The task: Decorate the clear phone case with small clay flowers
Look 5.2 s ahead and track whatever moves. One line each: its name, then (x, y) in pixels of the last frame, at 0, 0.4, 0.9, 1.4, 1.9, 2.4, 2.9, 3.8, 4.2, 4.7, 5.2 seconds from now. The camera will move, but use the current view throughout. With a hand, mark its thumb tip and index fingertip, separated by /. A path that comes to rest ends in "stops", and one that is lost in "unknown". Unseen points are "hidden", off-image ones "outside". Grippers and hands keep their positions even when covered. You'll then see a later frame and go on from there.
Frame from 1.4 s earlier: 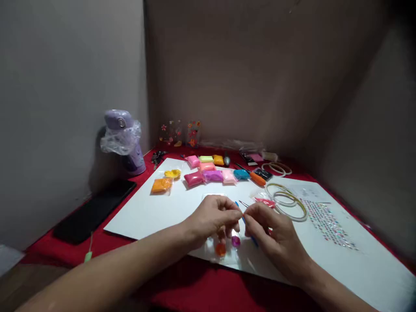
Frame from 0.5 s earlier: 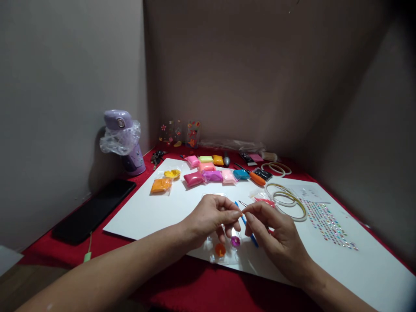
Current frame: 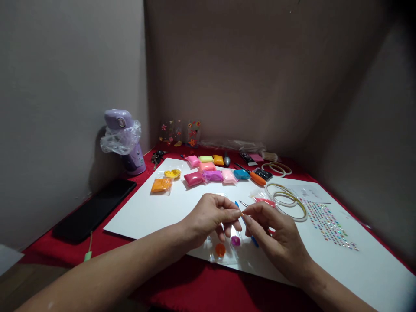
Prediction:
left hand: (247, 211)/(240, 217) (245, 207)/(241, 213) (244, 201)/(241, 213) (245, 207)/(237, 213) (247, 207)/(238, 215) (245, 208)/(238, 216) (244, 209)/(237, 216) (243, 207)/(238, 214) (245, 208)/(239, 216) (245, 209)/(239, 214) (242, 201)/(236, 208)
right hand: (246, 217)/(245, 220) (244, 217)/(245, 222) (245, 216)/(248, 226) (245, 216)/(249, 227) (246, 214)/(248, 227) (244, 213)/(246, 225) (245, 213)/(247, 227) (246, 212)/(248, 225) (245, 210)/(247, 223) (244, 212)/(245, 222) (247, 207)/(248, 218)

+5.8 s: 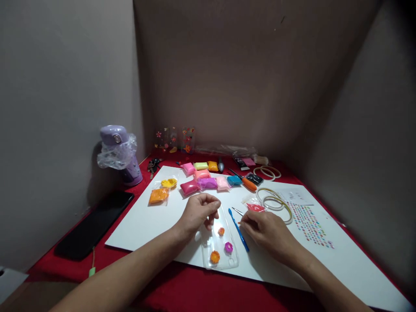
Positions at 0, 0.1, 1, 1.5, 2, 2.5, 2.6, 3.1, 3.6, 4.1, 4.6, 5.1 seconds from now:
thin white tape roll with yellow core: (278, 210) (278, 210) (278, 210) (278, 210) (278, 210) (278, 210) (278, 210) (277, 207) (280, 207) (281, 187) (248, 208) (222, 194)
left hand: (224, 201)/(219, 205) (224, 200)/(218, 204) (213, 191)/(206, 201) (204, 180)/(198, 192) (206, 184)/(203, 190) (207, 184)/(203, 192) (207, 184)/(203, 193) (199, 177)/(196, 189) (198, 179)/(196, 188) (200, 181)/(199, 189) (232, 217)/(236, 200) (228, 203)/(230, 209)
right hand: (245, 221)/(245, 229) (244, 221)/(243, 228) (257, 214)/(257, 219) (260, 215)/(260, 223) (279, 188)/(281, 197) (293, 201)/(292, 206) (295, 201)/(293, 205) (280, 211)/(281, 215) (284, 211)/(283, 214) (291, 187)/(290, 191) (267, 195)/(265, 202) (272, 204)/(266, 204)

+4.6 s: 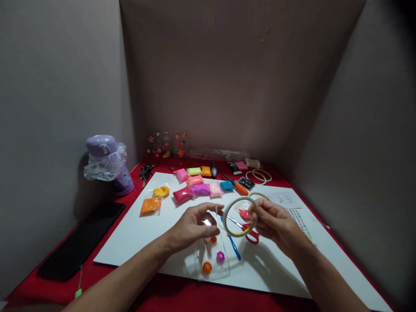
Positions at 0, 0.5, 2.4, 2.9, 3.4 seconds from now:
thin white tape roll with yellow core: (240, 217) (213, 204) (201, 205) (203, 207) (221, 224)
thin white tape roll with yellow core: (259, 204) (259, 202) (262, 179) stops
left hand: (222, 230)/(227, 212) (218, 217)/(221, 222) (211, 203)/(208, 210) (210, 204)/(210, 212) (220, 224)/(223, 229)

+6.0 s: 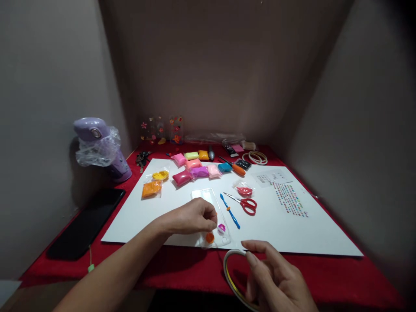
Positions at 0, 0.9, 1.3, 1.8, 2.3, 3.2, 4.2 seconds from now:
thin white tape roll with yellow core: (246, 279) (253, 290) (253, 292) (250, 296) (241, 299) (237, 301) (237, 301)
right hand: (246, 250)/(241, 256) (233, 246)/(239, 265) (230, 250)/(238, 266) (228, 255)/(235, 270) (225, 257)/(232, 274) (223, 261)/(227, 278) (226, 258)/(229, 280)

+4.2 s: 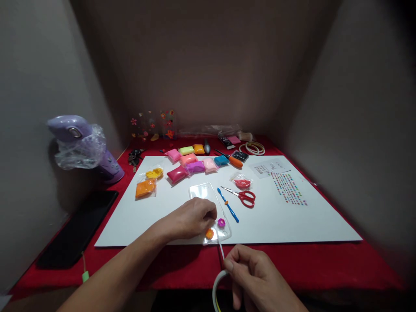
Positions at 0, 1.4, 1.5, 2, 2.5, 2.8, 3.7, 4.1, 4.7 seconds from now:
thin white tape roll with yellow core: (237, 297) (238, 298) (238, 298) (241, 296) (252, 284) (251, 290) (252, 286) stops
right hand: (224, 254)/(228, 276) (224, 256)/(231, 279) (224, 254)/(231, 277) (227, 253)/(233, 277) (231, 250)/(237, 262) (228, 249)/(238, 260) (229, 237)/(225, 241) (225, 240)/(224, 243) (231, 238)/(225, 240)

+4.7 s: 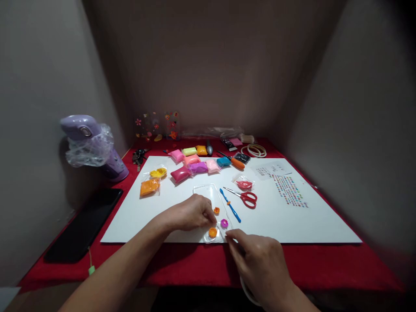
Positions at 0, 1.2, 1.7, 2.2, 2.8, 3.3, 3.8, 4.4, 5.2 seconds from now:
right hand: (234, 236)/(228, 239) (238, 239)/(232, 238) (238, 238)/(232, 237) (239, 238)/(232, 240) (239, 241)/(232, 245) (239, 240)/(232, 241) (239, 240)/(234, 247) (241, 241)/(233, 247) (242, 243)/(232, 247)

